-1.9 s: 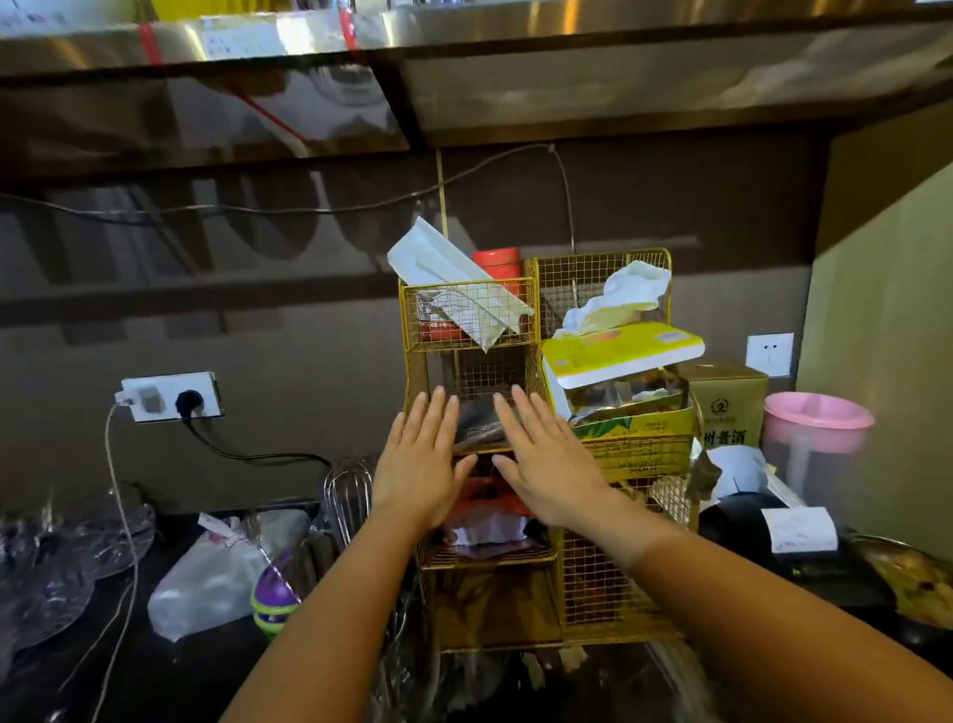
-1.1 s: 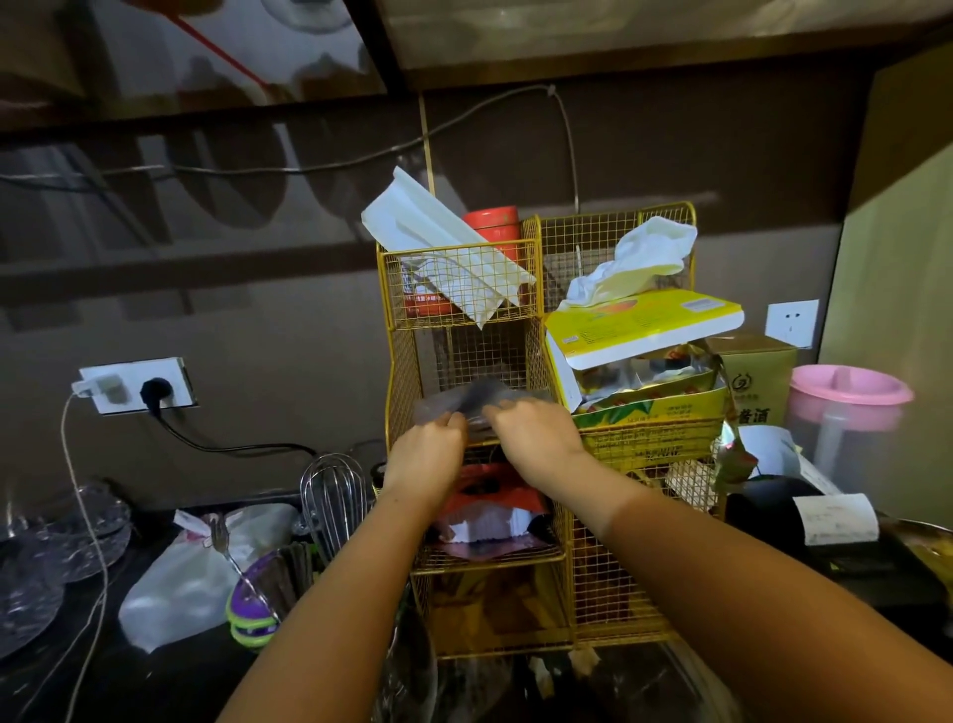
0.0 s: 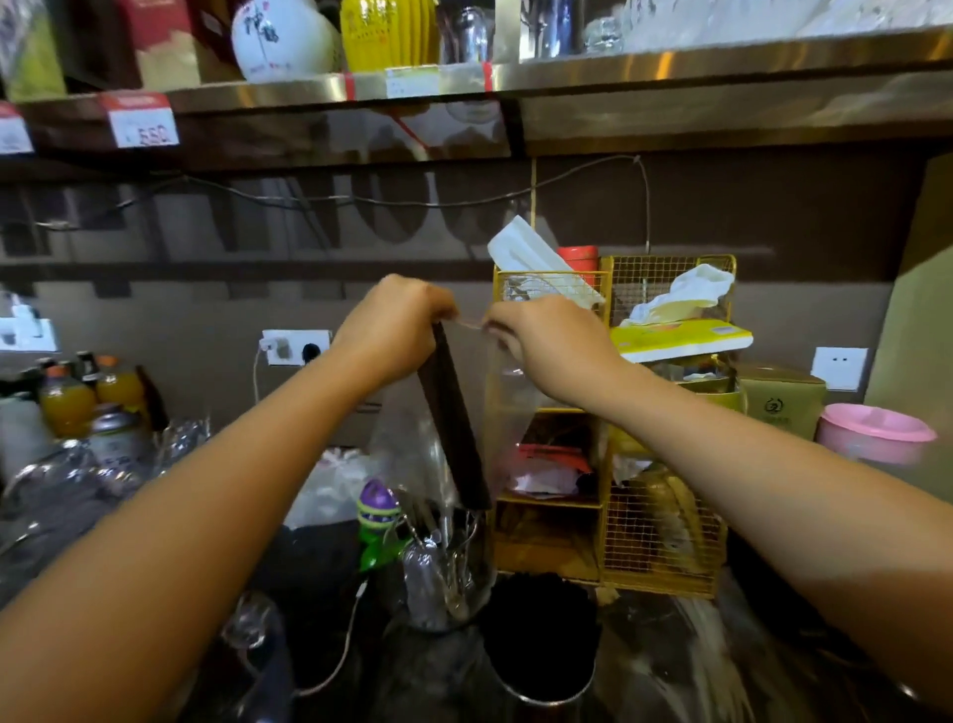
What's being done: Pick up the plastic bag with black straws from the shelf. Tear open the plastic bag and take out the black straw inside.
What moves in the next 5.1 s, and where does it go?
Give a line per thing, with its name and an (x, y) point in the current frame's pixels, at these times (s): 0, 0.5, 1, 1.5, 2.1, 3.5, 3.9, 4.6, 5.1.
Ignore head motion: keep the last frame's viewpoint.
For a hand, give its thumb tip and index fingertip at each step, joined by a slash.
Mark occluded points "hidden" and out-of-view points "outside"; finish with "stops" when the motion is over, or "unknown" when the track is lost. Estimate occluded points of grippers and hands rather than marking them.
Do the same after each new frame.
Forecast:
clear plastic zip bag: (451, 410) outside outside outside outside outside outside (407, 668) (405, 703)
bundle of black straws: (453, 417) outside outside outside outside outside outside (413, 662) (424, 678)
left hand: (421, 311)/(452, 304) (363, 583)/(382, 588) (413, 710)/outside (452, 716)/outside outside (377, 709)/outside (334, 688)/outside (412, 580)/(436, 588) (443, 659)/(454, 580)
right hand: (495, 324)/(484, 321) (393, 600)/(397, 622) outside outside outside (477, 692)/outside (496, 680)/(528, 707) (474, 605)/(418, 637) (441, 675)/(409, 622)

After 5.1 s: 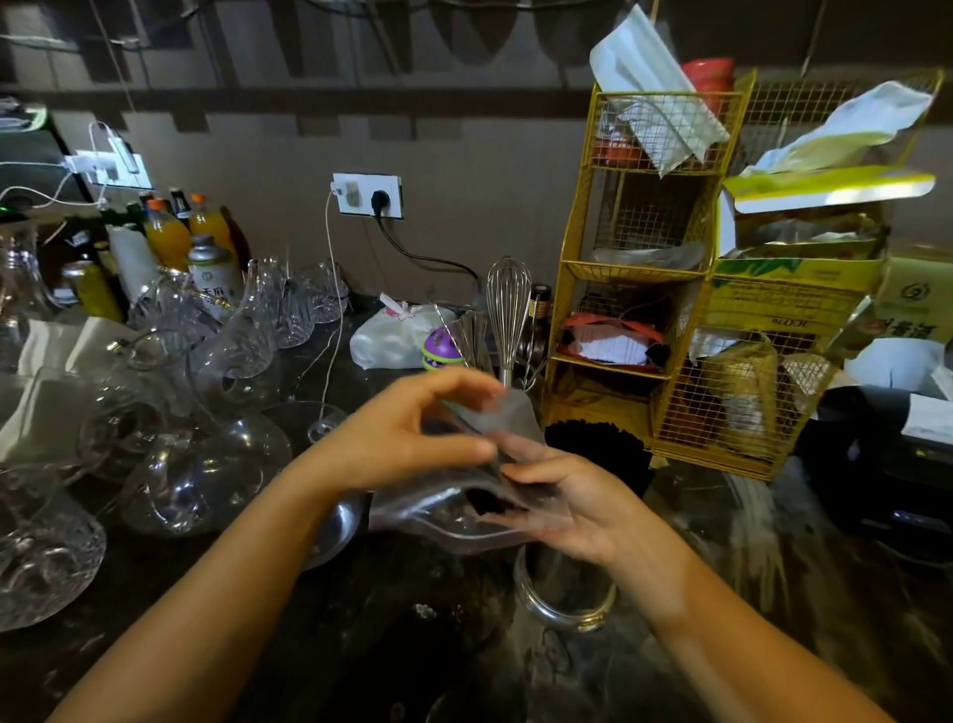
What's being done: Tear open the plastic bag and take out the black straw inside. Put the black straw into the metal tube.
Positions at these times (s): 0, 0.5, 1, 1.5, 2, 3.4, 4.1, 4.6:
clear plastic zip bag: (462, 492) (552, 364) (632, 337) (637, 330) (641, 325) (424, 560) (423, 576) (441, 599)
bundle of black straws: (479, 477) (539, 358) (592, 334) (590, 398) (591, 474) hidden hidden hidden
left hand: (500, 460)/(517, 395) (532, 373)/(545, 360) (584, 367)/(603, 337) (581, 388)/(604, 343) (584, 371)/(603, 341) (399, 538)/(385, 530) (420, 584)/(414, 548) (430, 586)/(409, 540)
right hand: (495, 481)/(468, 434) (555, 396)/(536, 361) (608, 388)/(602, 356) (610, 390)/(604, 362) (619, 380)/(614, 355) (472, 541)/(493, 500) (426, 603)/(446, 549) (428, 608)/(448, 548)

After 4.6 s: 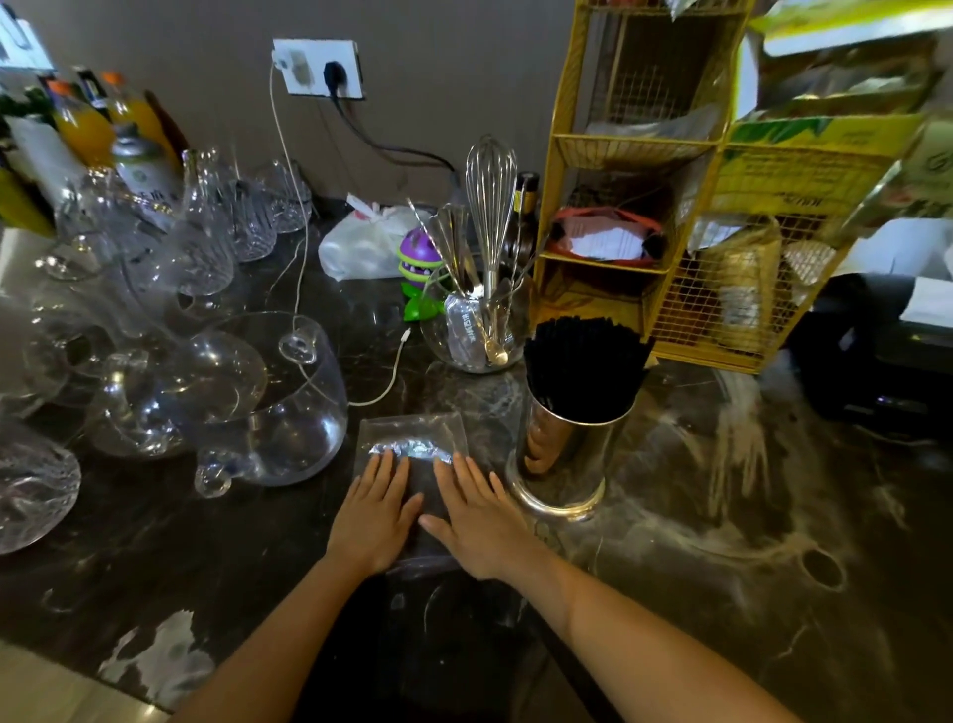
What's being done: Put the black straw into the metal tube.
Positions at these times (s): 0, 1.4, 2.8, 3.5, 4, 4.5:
pair of black straws: hidden (643, 368) (681, 156) (660, 169) (674, 319) (677, 295)
left hand: (423, 489)/(399, 448) (647, 370)/(649, 356) (661, 201)/(664, 188) (695, 132)/(720, 127) (705, 298)/(721, 291) (710, 259)/(706, 262)
right hand: (422, 509)/(439, 453) (618, 384)/(637, 373) (838, 148)/(853, 134) (650, 285)/(663, 241) (699, 222)/(679, 181) (711, 184)/(697, 154)

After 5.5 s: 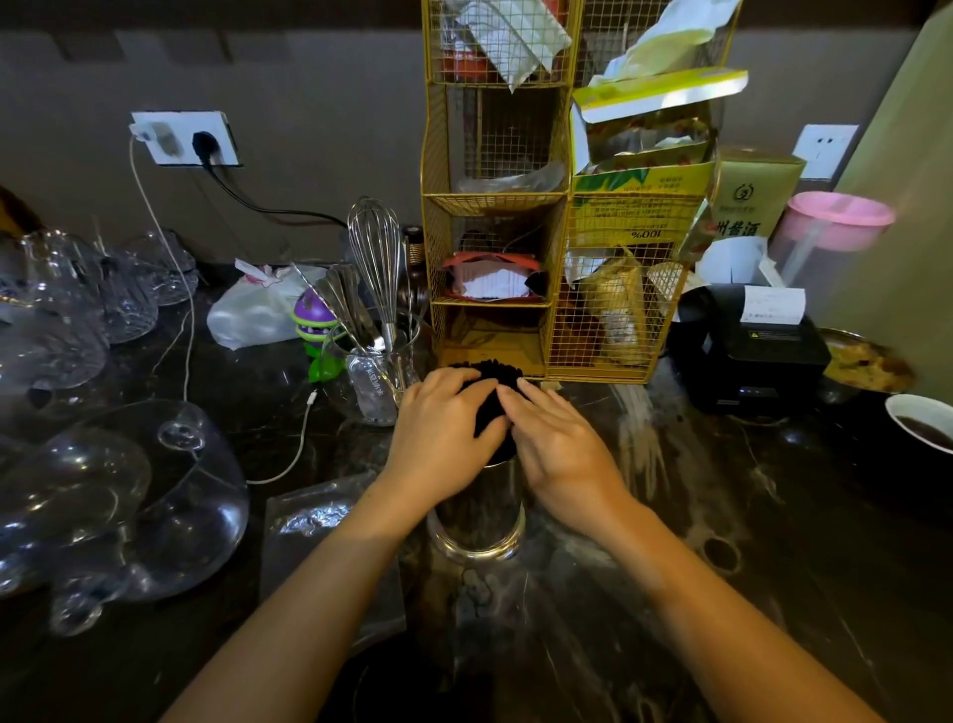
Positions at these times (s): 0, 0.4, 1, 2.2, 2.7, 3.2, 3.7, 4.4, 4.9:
pair of black straws: hidden hidden (435, 383) (440, 343) (417, 196) (424, 257) (440, 280) hidden hidden
left hand: (505, 408)/(497, 370) (485, 435)/(474, 349) (410, 396)/(418, 380) (447, 316)/(455, 309) (459, 209)/(480, 236) (405, 200)/(427, 196) (465, 271)/(494, 260) (462, 392)/(459, 383) (464, 400)/(464, 363)
right hand: (512, 430)/(502, 397) (493, 425)/(484, 359) (427, 387)/(412, 372) (429, 297)/(421, 294) (529, 157)/(539, 143) (499, 348)/(502, 341) (429, 221)/(413, 121) (454, 396)/(434, 374) (464, 398)/(447, 361)

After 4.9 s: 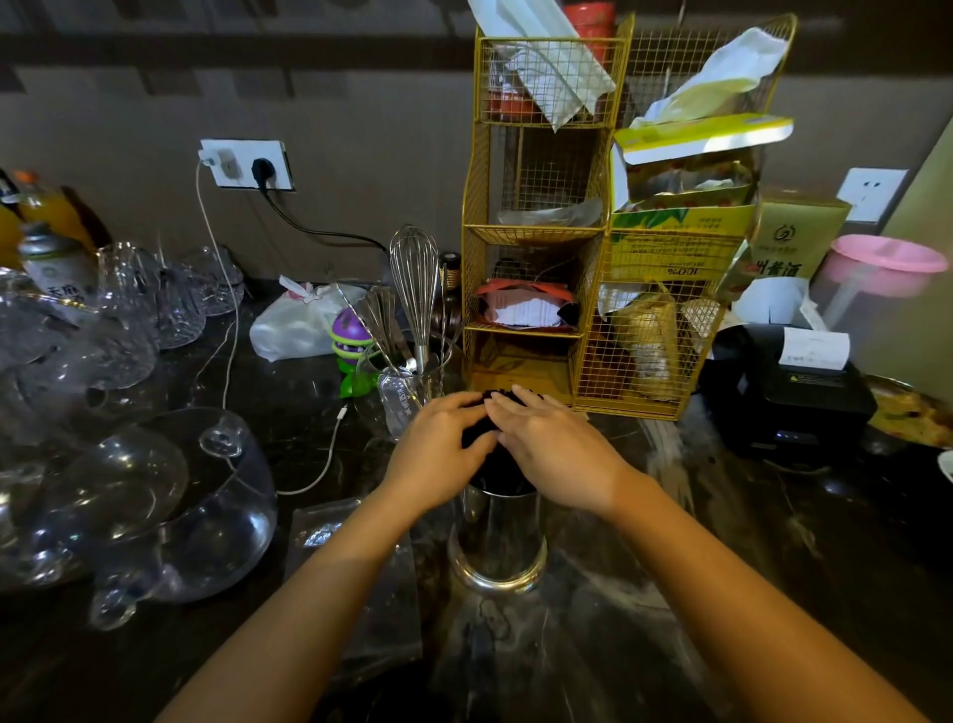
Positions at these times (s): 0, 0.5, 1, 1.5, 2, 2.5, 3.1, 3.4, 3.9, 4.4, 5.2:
pair of black straws: hidden hidden hidden (534, 463) (564, 352) (520, 287) (499, 280) (527, 332) hidden hidden hidden
left hand: (495, 428)/(496, 391) (503, 432)/(509, 407) (526, 485)/(530, 456) (535, 460)/(533, 447) (604, 284)/(600, 255) (494, 278)/(515, 274) (520, 254)/(544, 248) (559, 341)/(579, 345) (533, 410)/(537, 424) (517, 415)/(507, 378) (470, 380)/(442, 310)
right hand: (495, 426)/(479, 388) (523, 420)/(502, 399) (519, 487)/(520, 458) (517, 469)/(521, 464) (570, 305)/(578, 298) (614, 303)/(619, 292) (523, 387)/(543, 340) (523, 288)/(554, 154) (514, 389)/(496, 358) (496, 447)/(505, 395) (467, 420)/(490, 337)

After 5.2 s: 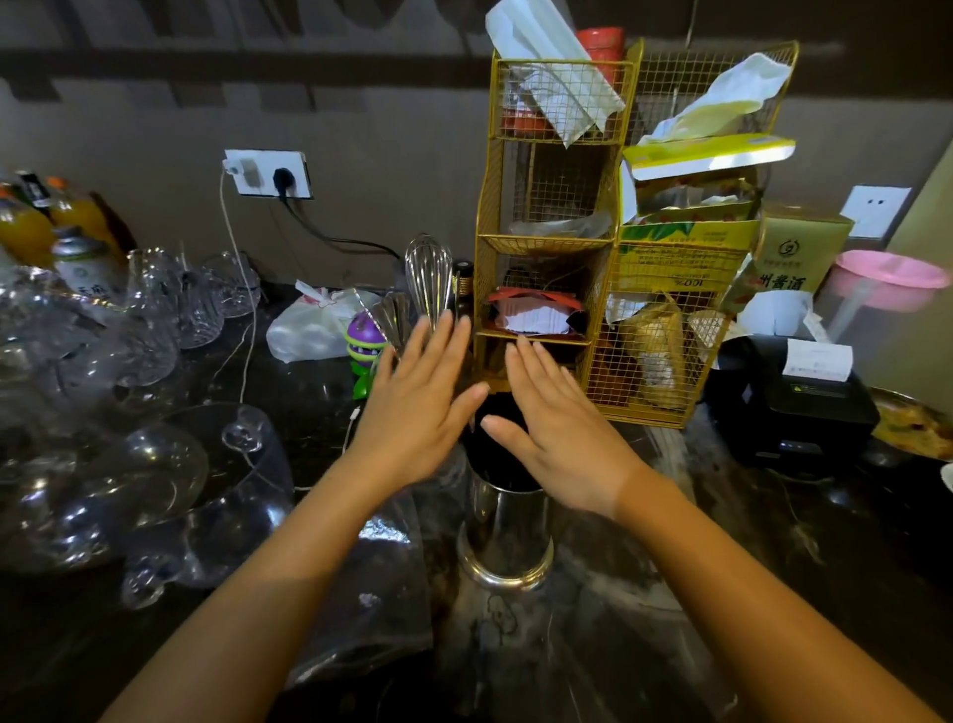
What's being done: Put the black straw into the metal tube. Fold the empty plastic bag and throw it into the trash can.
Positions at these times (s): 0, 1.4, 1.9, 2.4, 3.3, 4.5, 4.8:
clear plastic zip bag: (369, 584) (356, 592) (356, 594) (360, 589) (361, 585) (368, 597) (368, 604)
left hand: (485, 380)/(460, 313) (296, 646)/(318, 656) (304, 592)/(304, 619) (320, 621)/(322, 573) (364, 649)/(360, 563) (338, 596)/(327, 581) (341, 608)/(354, 576)
right hand: (482, 416)/(505, 340) (419, 610)/(406, 629) (409, 546)/(411, 560) (412, 600)/(407, 563) (380, 633)/(365, 560) (402, 559)/(408, 555) (401, 571)/(408, 541)

